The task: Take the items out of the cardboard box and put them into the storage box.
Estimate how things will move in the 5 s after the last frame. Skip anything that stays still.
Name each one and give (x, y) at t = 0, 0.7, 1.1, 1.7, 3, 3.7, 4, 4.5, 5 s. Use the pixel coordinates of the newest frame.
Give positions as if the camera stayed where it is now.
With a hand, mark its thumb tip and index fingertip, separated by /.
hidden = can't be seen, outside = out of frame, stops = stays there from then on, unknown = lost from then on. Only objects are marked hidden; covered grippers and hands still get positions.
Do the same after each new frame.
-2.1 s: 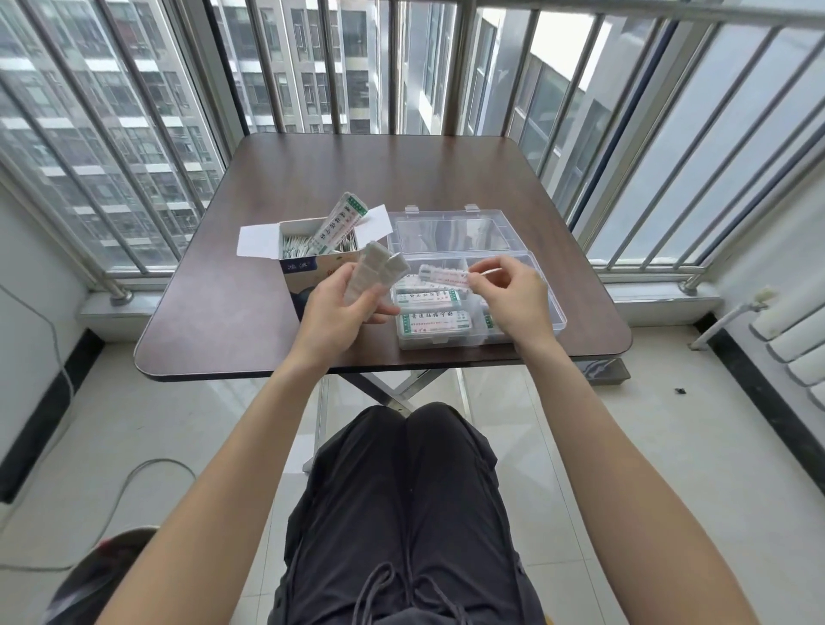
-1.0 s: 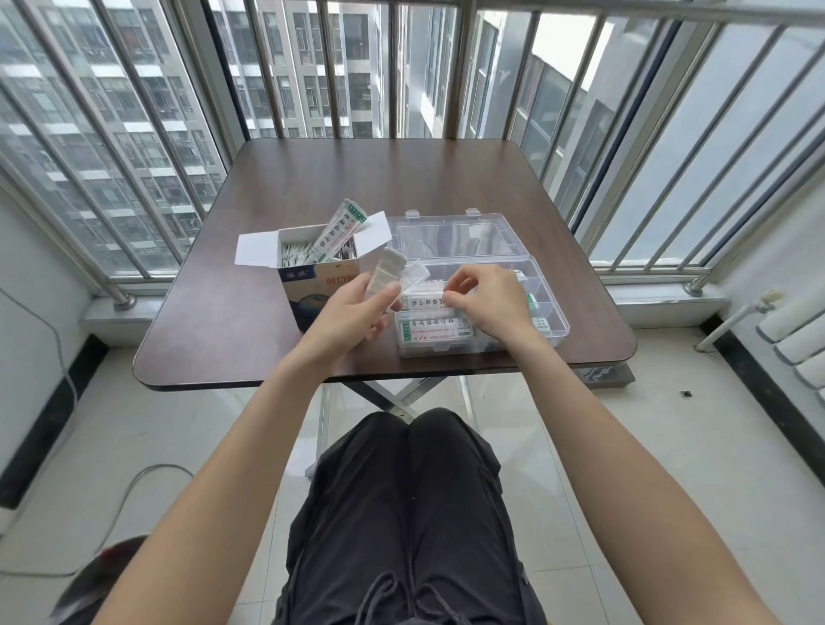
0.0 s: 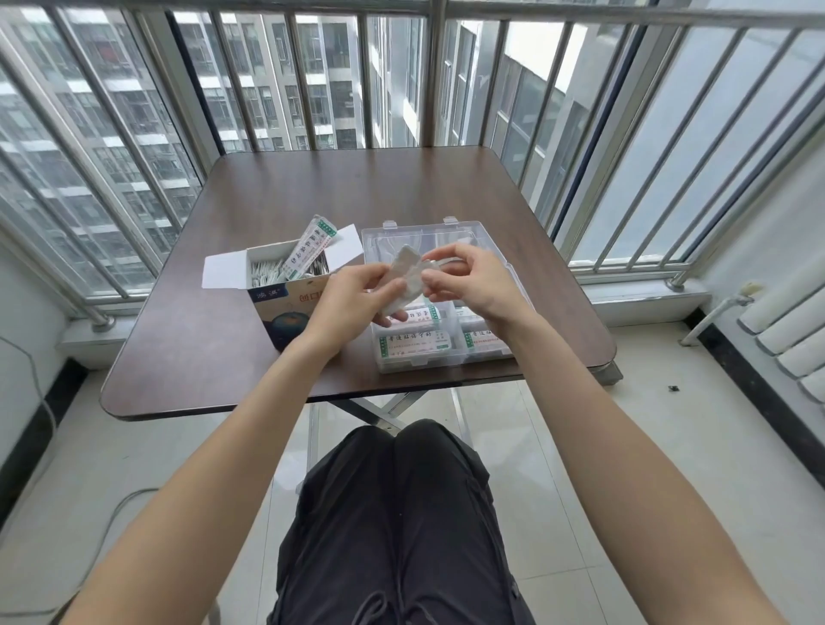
open cardboard bandage box: (290, 298) (290, 298) (290, 298) (290, 298) (293, 294) (288, 295) (280, 289) (265, 273) (265, 273)
bunch of wrapped bandages: (407, 276) (404, 309) (406, 308) (402, 308) (408, 318) stops
bunch of wrapped bandages: (309, 247) (309, 247) (309, 247) (309, 247) (308, 256) (290, 250) (288, 238) (323, 193) (422, 246)
left hand: (404, 280)/(410, 276) (395, 305)/(399, 293) (401, 308)/(399, 301) (394, 306)/(387, 309) (291, 296)/(268, 236) (291, 292)/(267, 236) (288, 288)/(259, 214) (294, 179)/(270, 139) (416, 252)/(413, 269)
right hand: (421, 274)/(423, 262) (410, 312)/(408, 306) (424, 308)/(416, 300) (415, 309)/(415, 301) (302, 243)/(295, 247) (285, 249)/(280, 243) (287, 227)/(279, 225) (329, 169)/(334, 172) (434, 257)/(428, 242)

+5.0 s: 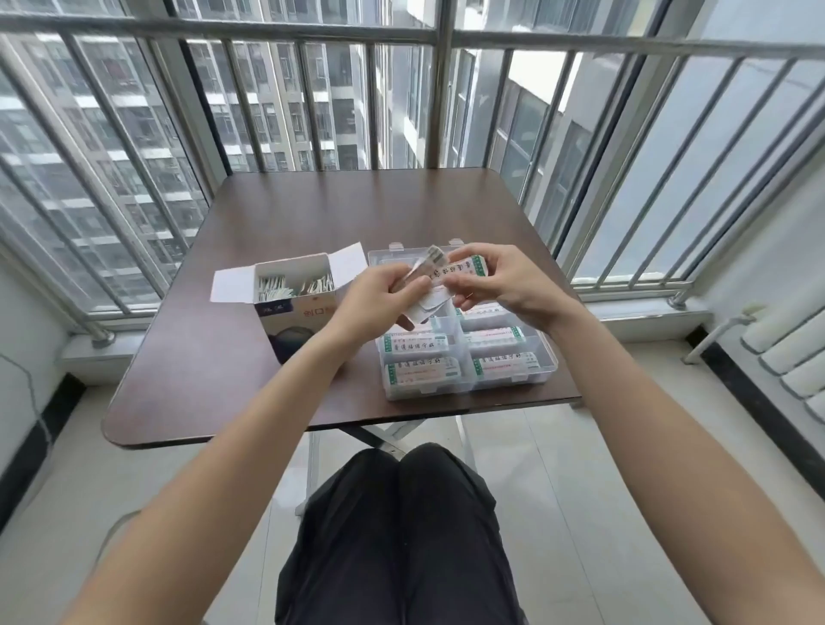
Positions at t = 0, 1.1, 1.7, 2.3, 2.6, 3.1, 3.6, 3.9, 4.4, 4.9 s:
open cardboard bandage box: (297, 309) (297, 309) (297, 309) (297, 309) (297, 309) (297, 309) (297, 309) (297, 309) (277, 309) (275, 312)
bunch of wrapped bandages: (432, 273) (413, 250) (403, 275) (420, 315) (414, 324) (420, 324) (412, 323) stops
left hand: (425, 279)/(423, 296) (395, 265)/(393, 271) (375, 278)/(368, 299) (418, 302)/(404, 303) (402, 309)/(400, 306) (411, 309)/(396, 308) (401, 300)/(394, 302) (331, 288)/(323, 274) (295, 313)/(250, 249) (290, 311)/(252, 264)
right hand: (444, 285)/(438, 269) (432, 300)/(430, 282) (434, 294)/(423, 297) (424, 298)/(429, 296) (410, 309)/(417, 304) (426, 306)/(432, 305) (420, 284)/(425, 284) (336, 251)/(331, 248) (285, 275)/(281, 267) (260, 293)/(256, 295)

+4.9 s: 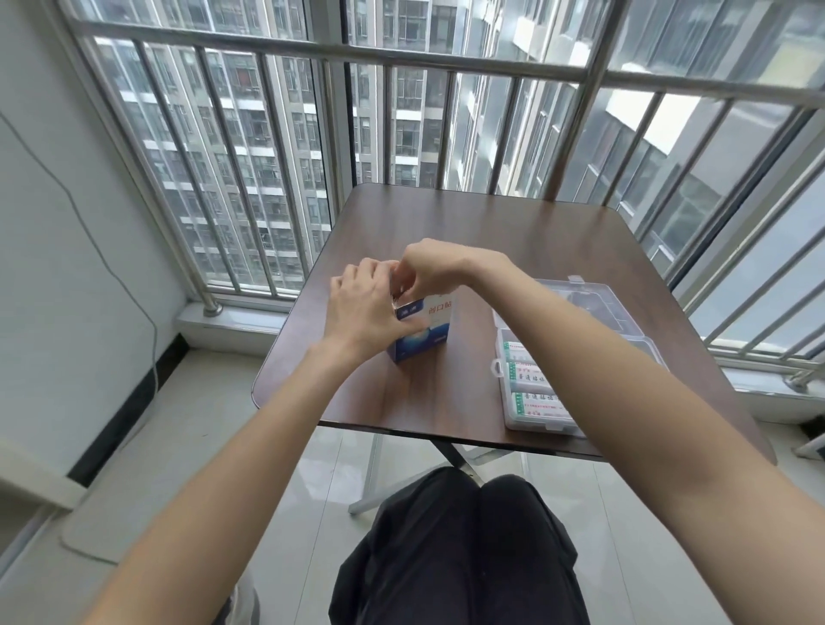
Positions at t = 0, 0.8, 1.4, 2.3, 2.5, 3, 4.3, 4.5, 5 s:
bunch of wrapped bandages: hidden (409, 289) (416, 268) (578, 301) (552, 309) (516, 305) (540, 339) stops
single wrapped bandage: hidden hidden hidden (585, 280) (607, 303) (529, 341) hidden hidden hidden
left hand: (423, 319)/(395, 270) (420, 321)/(383, 248) (412, 304)/(376, 248) (556, 306)/(555, 300) (528, 309)/(526, 300) (506, 305)/(502, 294) (511, 336)/(541, 319) (513, 325)/(521, 309) (530, 340)/(526, 323)
right hand: (400, 299)/(393, 299) (410, 285)/(399, 280) (435, 244)/(421, 241) (603, 293)/(611, 289) (629, 298)/(630, 304) (547, 325)/(550, 339) (560, 333)/(557, 316) (544, 333)/(542, 320) (543, 321)/(552, 318)

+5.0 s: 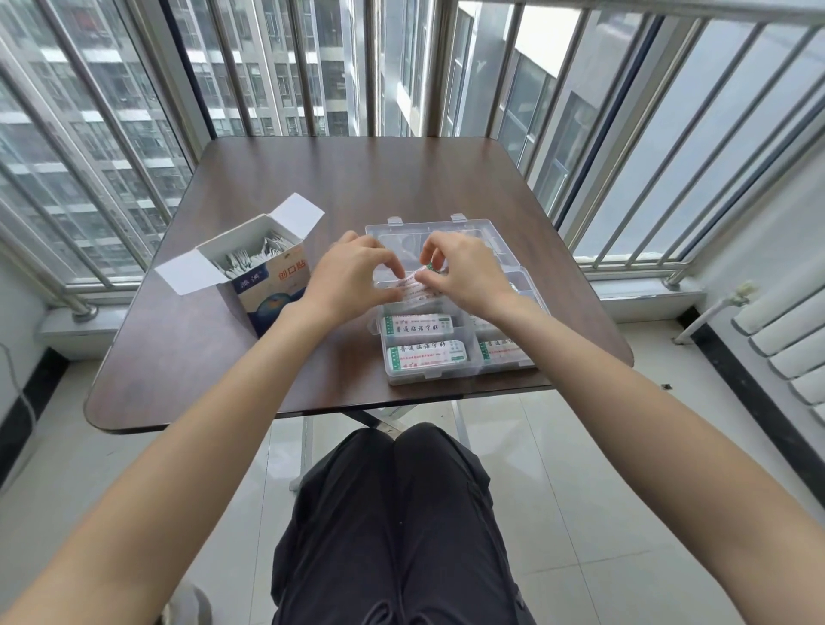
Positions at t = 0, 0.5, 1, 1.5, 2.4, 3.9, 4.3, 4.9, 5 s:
open cardboard bandage box: (260, 274) (260, 274) (260, 274) (260, 274) (260, 274) (268, 291) (266, 289) (262, 281) (262, 281)
bunch of wrapped bandages: (412, 289) (416, 296) (421, 297) (420, 300) (415, 298) (372, 306) stops
bunch of wrapped bandages: hidden hidden hidden hidden hidden (252, 251) (242, 237) (252, 191) (261, 187)
left hand: (407, 290)/(402, 273) (407, 290)/(397, 281) (418, 290)/(408, 282) (419, 296)/(408, 287) (407, 290)/(397, 284) (268, 292)/(232, 225) (267, 291)/(231, 226) (235, 210)/(182, 163) (235, 177)/(194, 123)
right hand: (416, 268)/(426, 263) (436, 276)/(434, 267) (433, 271)/(437, 273) (426, 279)/(438, 277) (434, 277)/(444, 280) (236, 239)/(241, 235) (222, 200)/(235, 198) (258, 144)/(247, 128) (271, 137)/(256, 109)

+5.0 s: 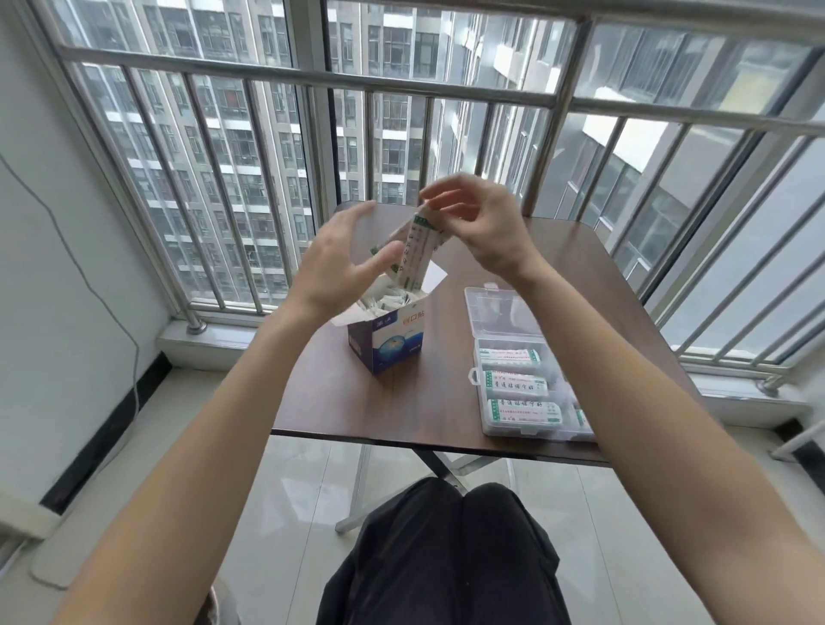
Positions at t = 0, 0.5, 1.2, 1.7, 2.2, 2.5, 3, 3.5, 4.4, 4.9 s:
bunch of wrapped bandages: (415, 250) (557, 327) (560, 329) (561, 330) (570, 333) (572, 327) (563, 325) (581, 329) (578, 326) (541, 323)
single wrapped bandage: hidden hidden (614, 368) (593, 371) (595, 365) hidden hidden hidden hidden hidden
single wrapped bandage: hidden hidden hidden hidden hidden hidden (583, 356) (598, 354) (604, 359) (627, 403)
left hand: (404, 242)/(376, 199) (564, 345)/(571, 338) (568, 349)/(564, 330) (576, 361)/(562, 333) (584, 363)/(569, 336) (569, 335)/(570, 333) (574, 349)/(562, 331) (588, 338)/(585, 338) (577, 341)/(578, 333) (541, 334)/(546, 325)
right hand: (432, 215)/(426, 195) (578, 308)/(581, 301) (631, 366)/(634, 357) (604, 371)/(607, 368) (607, 355)/(607, 355) (599, 350)/(609, 335) (615, 343)/(613, 345) (604, 343)/(622, 322) (617, 344)/(618, 334) (611, 367)/(622, 370)

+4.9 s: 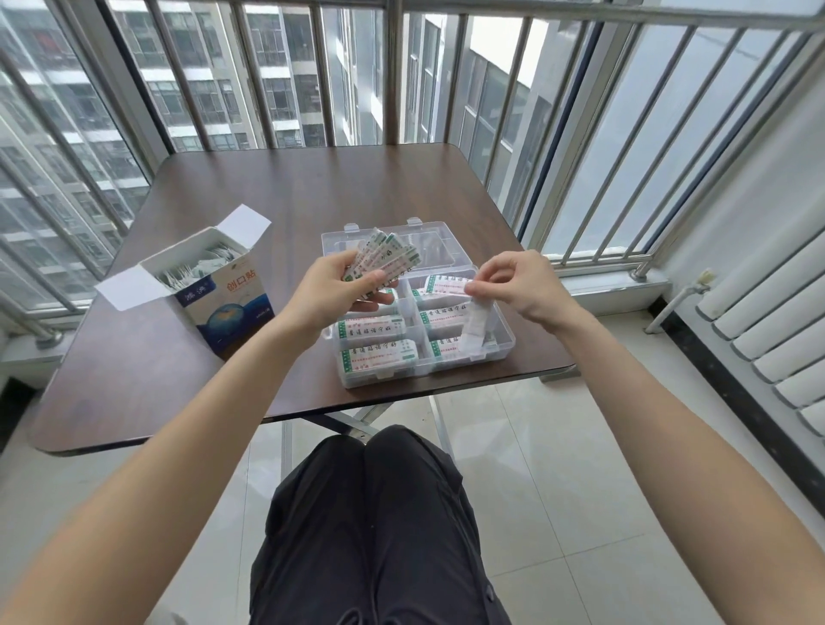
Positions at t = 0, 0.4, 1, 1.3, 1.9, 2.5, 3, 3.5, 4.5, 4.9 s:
bunch of wrapped bandages: (382, 259) (392, 244) (409, 248) (397, 244) (442, 267) (436, 262) (437, 268) (446, 273) (447, 284) (458, 302)
single wrapped bandage: (476, 323) (463, 302) (469, 269) (449, 305) (457, 306) (454, 313) (454, 313) (454, 313) (454, 313) hidden
left hand: (383, 271)/(389, 260) (390, 254)/(397, 246) (403, 257)/(406, 251) (392, 250)/(394, 247) (440, 274)/(434, 270) (440, 282)/(438, 269) (443, 283)/(444, 277) (438, 270)/(444, 273) (450, 294)/(441, 274) (468, 297)/(463, 293)
right hand: (461, 290)/(473, 291) (454, 272)/(459, 266) (480, 227)/(482, 227) (467, 284)/(467, 270) (469, 292)/(471, 277) (475, 270)/(473, 268) (455, 267)/(458, 253) (454, 273)/(459, 253) (487, 295)/(473, 283) (467, 296)/(468, 293)

